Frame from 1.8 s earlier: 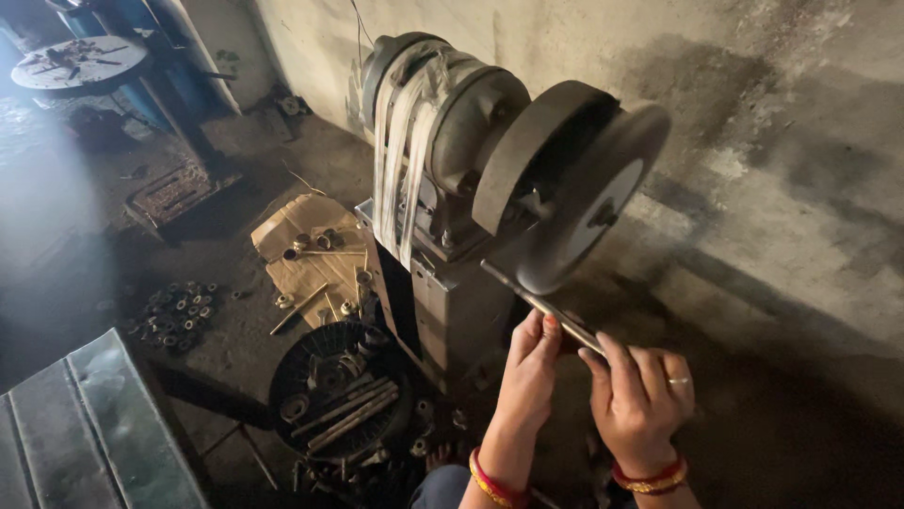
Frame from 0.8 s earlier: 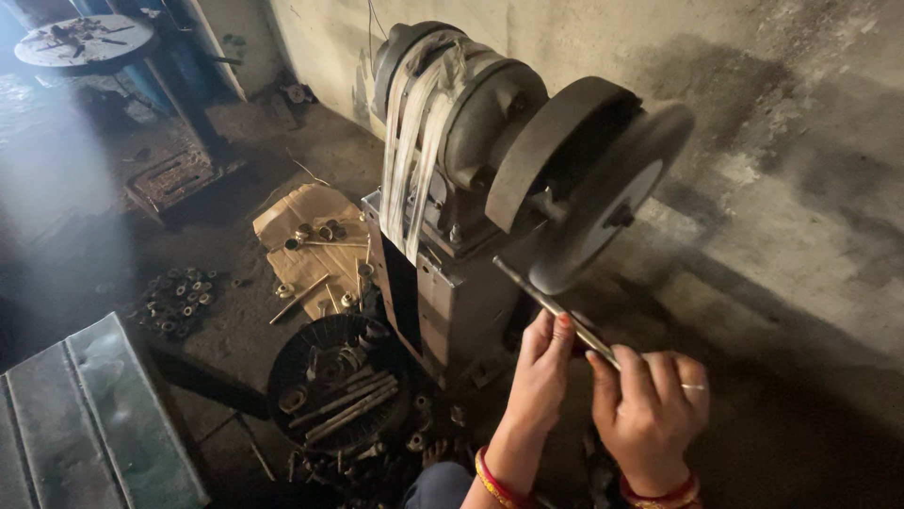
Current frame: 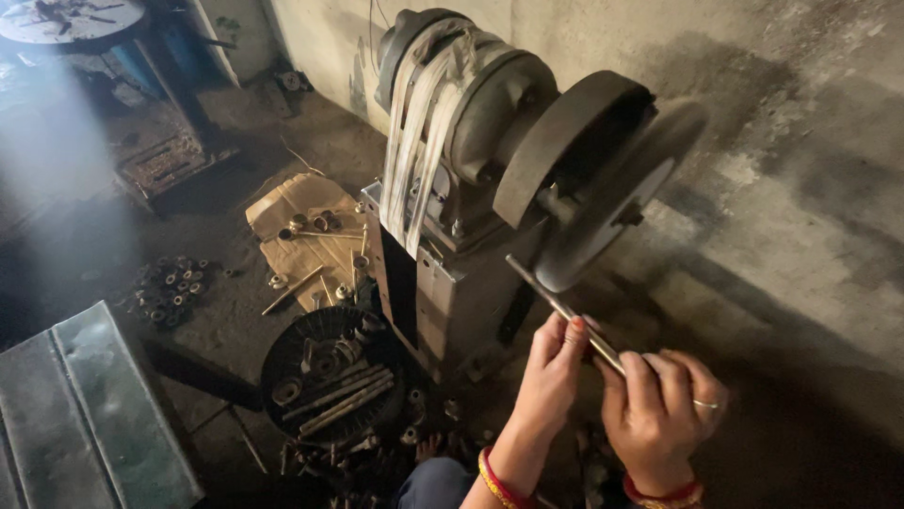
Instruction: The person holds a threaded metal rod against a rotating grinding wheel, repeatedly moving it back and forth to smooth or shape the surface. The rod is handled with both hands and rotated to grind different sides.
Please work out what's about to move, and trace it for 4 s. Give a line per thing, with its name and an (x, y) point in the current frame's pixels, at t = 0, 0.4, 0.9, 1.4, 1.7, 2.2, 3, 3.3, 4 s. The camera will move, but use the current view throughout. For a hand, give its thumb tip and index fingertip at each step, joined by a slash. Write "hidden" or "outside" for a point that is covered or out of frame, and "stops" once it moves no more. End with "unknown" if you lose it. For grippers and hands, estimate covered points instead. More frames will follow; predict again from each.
right hand: (609, 354)/(627, 355) (597, 351)/(622, 355) (600, 355)/(628, 361) (598, 365)/(619, 359) (596, 359)/(614, 357) (586, 350)/(611, 349) (593, 349)/(618, 357) (596, 343)/(618, 355) (600, 349)/(622, 346)

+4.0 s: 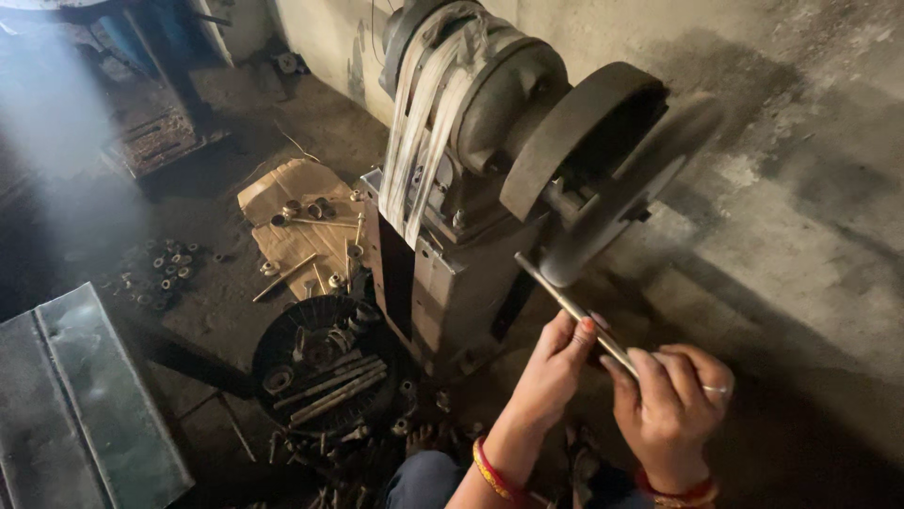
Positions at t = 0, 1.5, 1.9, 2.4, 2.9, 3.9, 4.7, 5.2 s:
threaded metal rod: (579, 315) (583, 308) (577, 292) (581, 293) (591, 300) (600, 301) (586, 285) (579, 282)
left hand: (590, 318)/(604, 328) (518, 246)/(525, 245) (516, 232)/(523, 233) (517, 232)/(527, 230) (525, 237)/(532, 241) (536, 239)/(542, 241) (521, 223)/(530, 226) (516, 221)/(524, 223)
right hand: (611, 354)/(634, 352) (621, 346)/(643, 336) (607, 331)/(630, 322) (607, 328)/(634, 316) (617, 329)/(638, 324) (624, 330)/(649, 328) (605, 314)/(630, 304) (598, 310)/(622, 302)

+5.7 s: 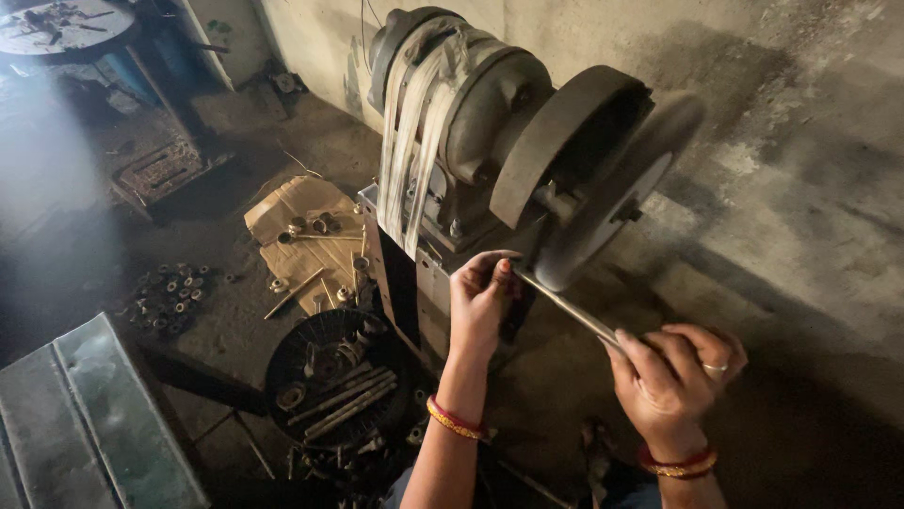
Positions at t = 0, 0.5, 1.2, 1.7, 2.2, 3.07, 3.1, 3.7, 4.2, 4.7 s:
threaded metal rod: (572, 310) (570, 305) (564, 304) (568, 301) (562, 303) (569, 309) (568, 309) (564, 300) (570, 301) (546, 289)
left hand: (512, 256)/(521, 252) (510, 247)/(517, 250) (500, 248)/(509, 249) (501, 244)/(510, 246) (498, 248)/(508, 245) (500, 249)/(509, 247) (499, 249)/(508, 246) (502, 243)/(512, 246) (507, 245)/(516, 246) (488, 233)/(499, 235)
right hand: (600, 335)/(619, 337) (594, 332)/(616, 325) (587, 333)/(614, 323) (585, 326)/(614, 321) (585, 331)/(610, 322) (588, 333)/(610, 324) (589, 333)/(610, 325) (582, 323)/(607, 318) (588, 324)/(611, 323) (574, 311)/(588, 317)

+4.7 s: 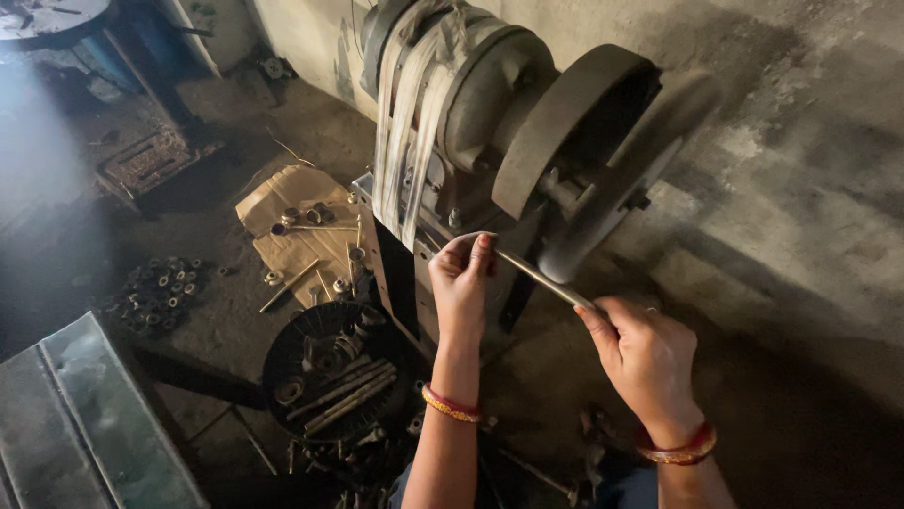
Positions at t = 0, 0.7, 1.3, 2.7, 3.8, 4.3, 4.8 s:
threaded metal rod: (549, 284) (587, 308) (579, 302) (587, 306) (594, 310) (586, 310) (593, 312)
left hand: (488, 226)/(499, 228) (518, 247)/(527, 244) (512, 242)/(521, 243) (518, 244)/(526, 245) stops
right hand: (580, 307)/(594, 313) (605, 330)/(628, 324) (597, 325)/(619, 315) (603, 326)/(620, 323) (611, 333)/(635, 329) (607, 333)/(623, 327) (611, 334)/(630, 332)

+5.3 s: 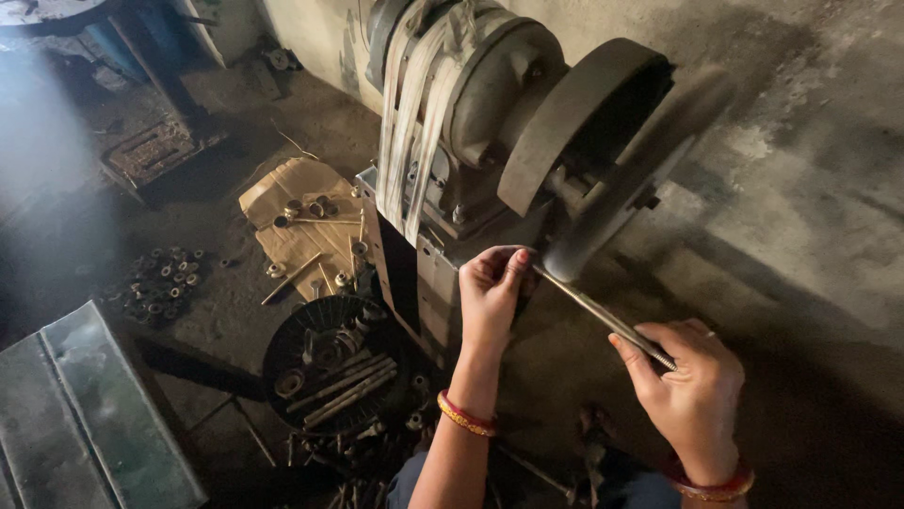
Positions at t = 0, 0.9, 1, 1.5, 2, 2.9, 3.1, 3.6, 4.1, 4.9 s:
threaded metal rod: (602, 314) (597, 312) (593, 310) (579, 297) (572, 297) (577, 302) (576, 301) (584, 307) stops
left hand: (527, 249)/(533, 251) (528, 249)/(534, 251) (522, 246)/(530, 247) (507, 234)/(518, 238) (496, 234)/(509, 234) (506, 235)/(517, 235) (507, 236)/(518, 234) (518, 238)/(526, 240) stops
right hand: (616, 333)/(637, 330) (613, 336)/(631, 329) (610, 334)/(631, 325) (595, 321)/(618, 310) (588, 320)/(607, 312) (591, 332)/(609, 313) (599, 330)/(615, 313) (601, 335)/(618, 322) (608, 334)/(617, 322) (601, 340)/(622, 326)

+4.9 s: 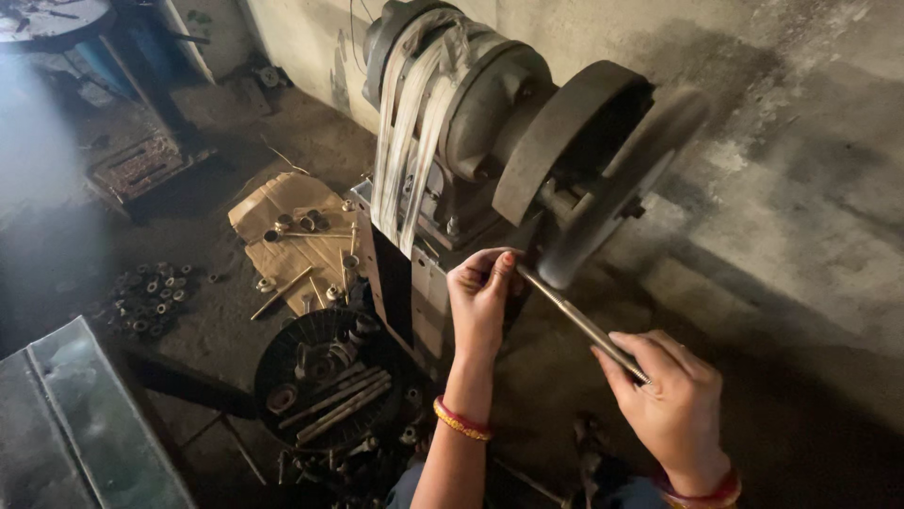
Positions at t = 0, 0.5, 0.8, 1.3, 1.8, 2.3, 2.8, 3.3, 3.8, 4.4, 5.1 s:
threaded metal rod: (581, 321) (581, 321) (581, 322) (589, 344) (603, 343) (592, 338) (587, 335) (582, 332) (575, 329) (578, 332) (584, 339)
left hand: (511, 251)/(521, 251) (516, 253)/(522, 259) (517, 251)/(522, 256) (552, 335)/(564, 338) (586, 324)/(609, 330) (575, 318)/(597, 329) (571, 319)/(593, 330) (565, 312)/(586, 326) (558, 309)/(577, 323) (565, 317)/(584, 329) (573, 324)/(592, 336)
right hand: (596, 348)/(616, 333) (597, 347)/(615, 337) (599, 346)/(609, 340) (621, 382)/(631, 375) (629, 374)/(643, 361) (614, 366)/(629, 355) (614, 361)/(629, 350) (608, 357)/(625, 351) (600, 355)/(618, 352) (612, 358)/(623, 356) (621, 365)/(629, 368)

